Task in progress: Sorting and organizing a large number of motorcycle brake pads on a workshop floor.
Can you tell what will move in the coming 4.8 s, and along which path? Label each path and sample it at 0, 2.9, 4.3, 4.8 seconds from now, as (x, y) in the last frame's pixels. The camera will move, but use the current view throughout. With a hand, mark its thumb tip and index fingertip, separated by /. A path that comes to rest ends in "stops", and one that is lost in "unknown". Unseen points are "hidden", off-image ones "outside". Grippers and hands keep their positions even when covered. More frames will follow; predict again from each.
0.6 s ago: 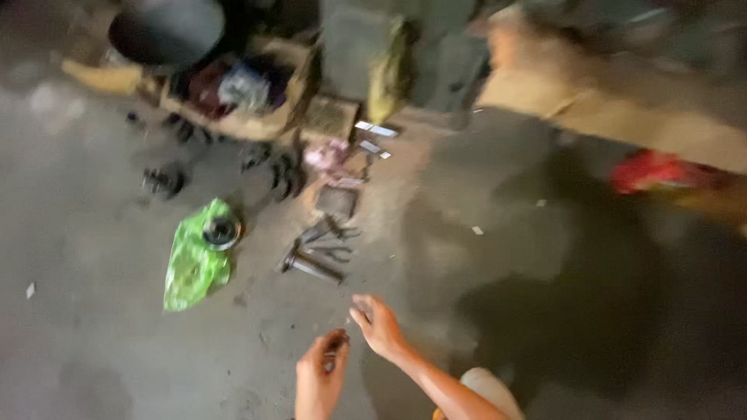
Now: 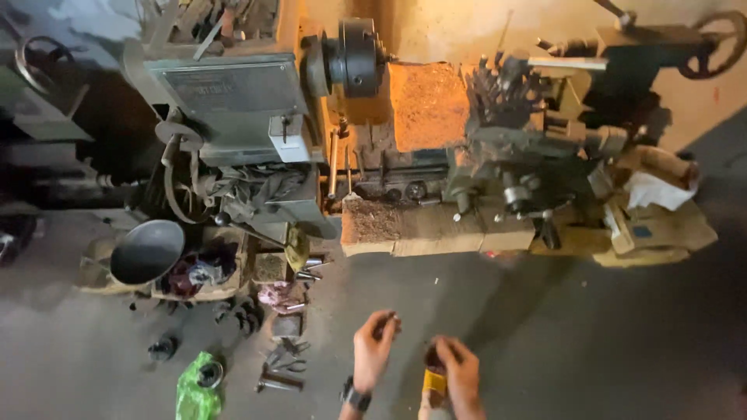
long T-handle chuck key: hidden (368, 10) (374, 2) (352, 9)
left hand: (392, 324)/(394, 316) outside outside outside
right hand: (442, 346)/(437, 342) (441, 176)/(441, 175) outside outside

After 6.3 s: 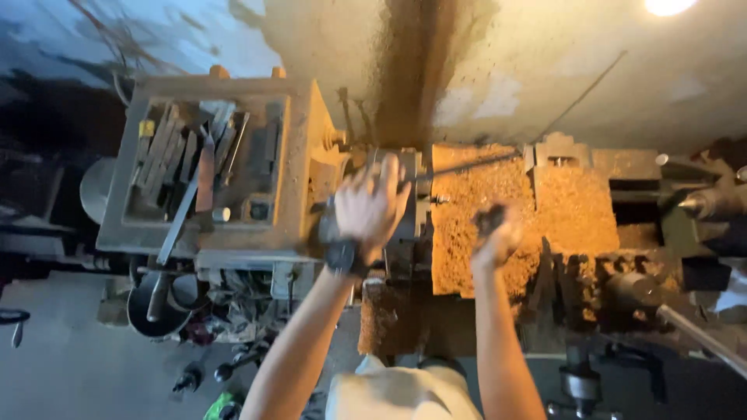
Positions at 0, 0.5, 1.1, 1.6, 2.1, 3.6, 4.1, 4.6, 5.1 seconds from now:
long T-handle chuck key: (420, 177) (411, 155) (398, 189) (401, 181) (401, 181) hidden hidden hidden hidden
short shiny steel shaft: (439, 199) (431, 203) (380, 237) (320, 278) (251, 131) (232, 155) stops
T-handle tool post wrench: hidden hidden hidden hidden hidden hidden hidden (415, 330) (615, 292)
left hand: (407, 182)/(390, 169) (406, 165)/(380, 148) (380, 220)/(371, 186) (324, 304)/(324, 304) (254, 144)/(243, 152) (378, 268)/(370, 265) (409, 270)/(407, 264) (391, 335)/(405, 322) (592, 281)/(619, 295)
right hand: (510, 202)/(494, 201) (441, 200)/(436, 205) (482, 215)/(479, 216) (384, 279)/(382, 271) (400, 324)/(397, 317) (430, 290)/(431, 284) (436, 295)/(438, 290) (570, 334)/(572, 327) (719, 335)/(719, 357)

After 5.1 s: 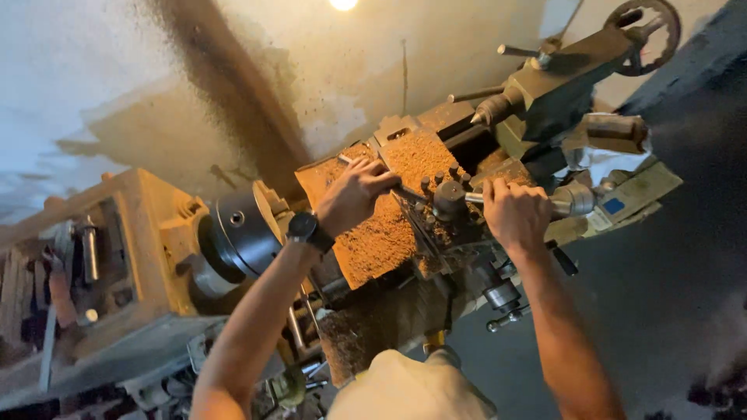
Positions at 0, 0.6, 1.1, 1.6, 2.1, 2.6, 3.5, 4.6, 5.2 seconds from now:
T-handle tool post wrench: (394, 188) (419, 161) (402, 167) (379, 153) (397, 173) (400, 199) (401, 154) (387, 148) (390, 159)
dark lathe cutting tool: (407, 212) (407, 212) (407, 212) (407, 212) (407, 212) (399, 208) (383, 201) (351, 233) (179, 238)
left hand: (379, 189)/(396, 187) (413, 174)/(386, 155) (416, 265)/(412, 270) (371, 252)/(374, 247) (397, 177)/(390, 145) (396, 227)/(396, 242) (376, 202)/(371, 188) (344, 235)/(352, 225) (185, 245)/(174, 244)
right hand: (486, 181)/(499, 196) (447, 185)/(459, 166) (415, 228)/(413, 219) (398, 171)/(406, 162) (415, 176)/(416, 173) (391, 199)/(406, 193) (411, 182)/(416, 159) (397, 159)/(399, 150) (418, 156)/(418, 125)

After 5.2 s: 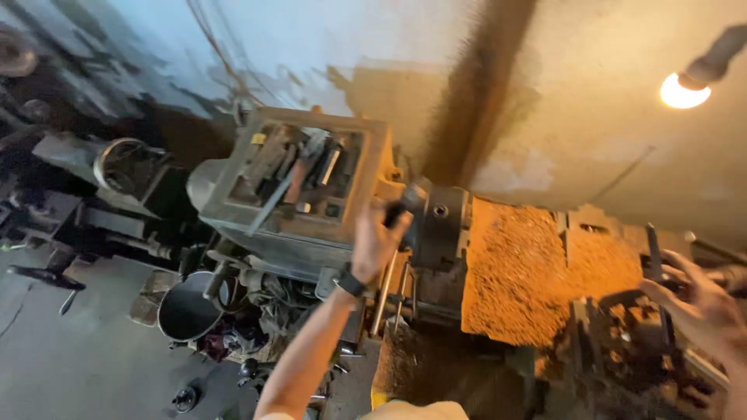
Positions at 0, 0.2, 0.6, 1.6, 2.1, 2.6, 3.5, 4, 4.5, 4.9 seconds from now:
dark lathe cutting tool: (402, 205) (335, 170) (329, 145) hidden hidden hidden hidden hidden hidden hidden
dark olive rag: (282, 305) (282, 305) (282, 305) (282, 305) (276, 307) (233, 320) outside outside outside outside
left hand: (407, 215)/(397, 207) (351, 177)/(338, 175) (344, 167)/(327, 160) (295, 378)/(289, 371) (321, 316)/(318, 308) (203, 316)/(201, 316) outside unknown
right hand: (651, 281)/(669, 253) (688, 269)/(699, 249) (677, 248)/(686, 218) unknown

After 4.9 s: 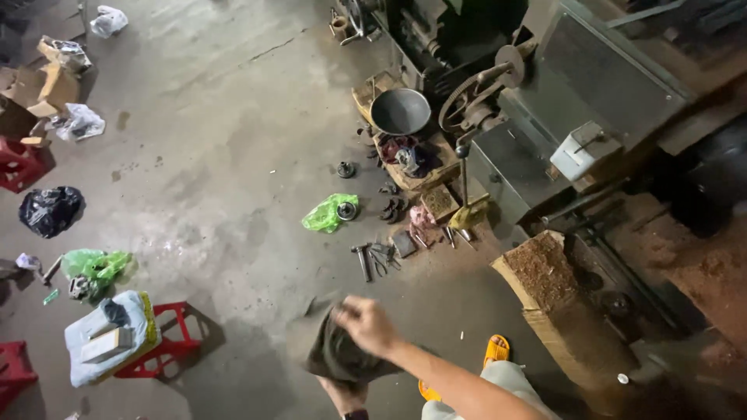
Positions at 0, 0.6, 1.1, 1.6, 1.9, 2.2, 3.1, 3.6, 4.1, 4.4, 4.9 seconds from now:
dark olive rag: (348, 348) (393, 318) (408, 297) (406, 298) (404, 293) (416, 302) (413, 284) (379, 254) (364, 258) (356, 261) (356, 261)
left hand: (316, 363)/(336, 344) (376, 316)/(394, 323) (405, 311)/(397, 311) (403, 291)/(402, 285) (401, 291)/(407, 285) (405, 305)/(406, 298) (400, 287)/(401, 282) (380, 272)/(374, 265) unknown
right hand: (336, 312)/(344, 317) (432, 321)/(430, 316) (440, 317)/(439, 311) (411, 292)/(419, 298) (409, 291)/(417, 293) (415, 278)/(419, 275) (424, 265)/(419, 263) (398, 256)/(396, 257) (438, 200)/(437, 196) (436, 202)/(435, 198) (435, 192)/(435, 190)

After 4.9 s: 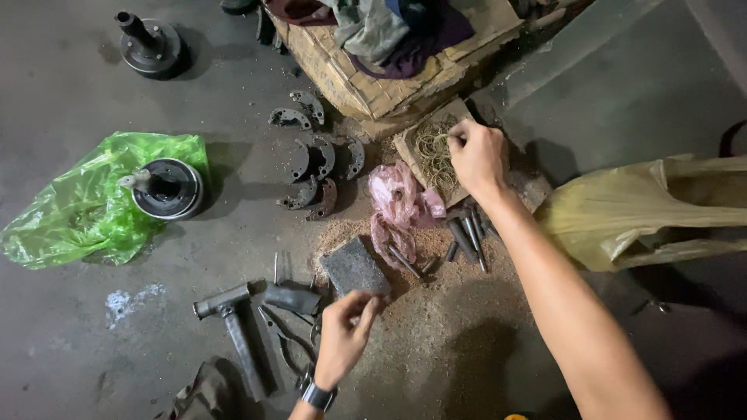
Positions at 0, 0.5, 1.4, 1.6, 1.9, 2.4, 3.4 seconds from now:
small bunch of rubber bands: (446, 140) (376, 219) (368, 268) (367, 238) (392, 199) (370, 223) (384, 239)
left hand: (376, 301)/(378, 296) (374, 225)/(367, 209) (373, 279)/(368, 256) (373, 246)/(363, 221) (392, 215)/(375, 177) (387, 232)/(364, 188) (387, 251)/(381, 228)
right hand: (451, 137)/(449, 133) (402, 195)/(397, 188) (472, 152)/(466, 147) (460, 154)/(456, 151) (418, 193)/(417, 190) (406, 190)/(397, 176) (398, 243)/(395, 237)

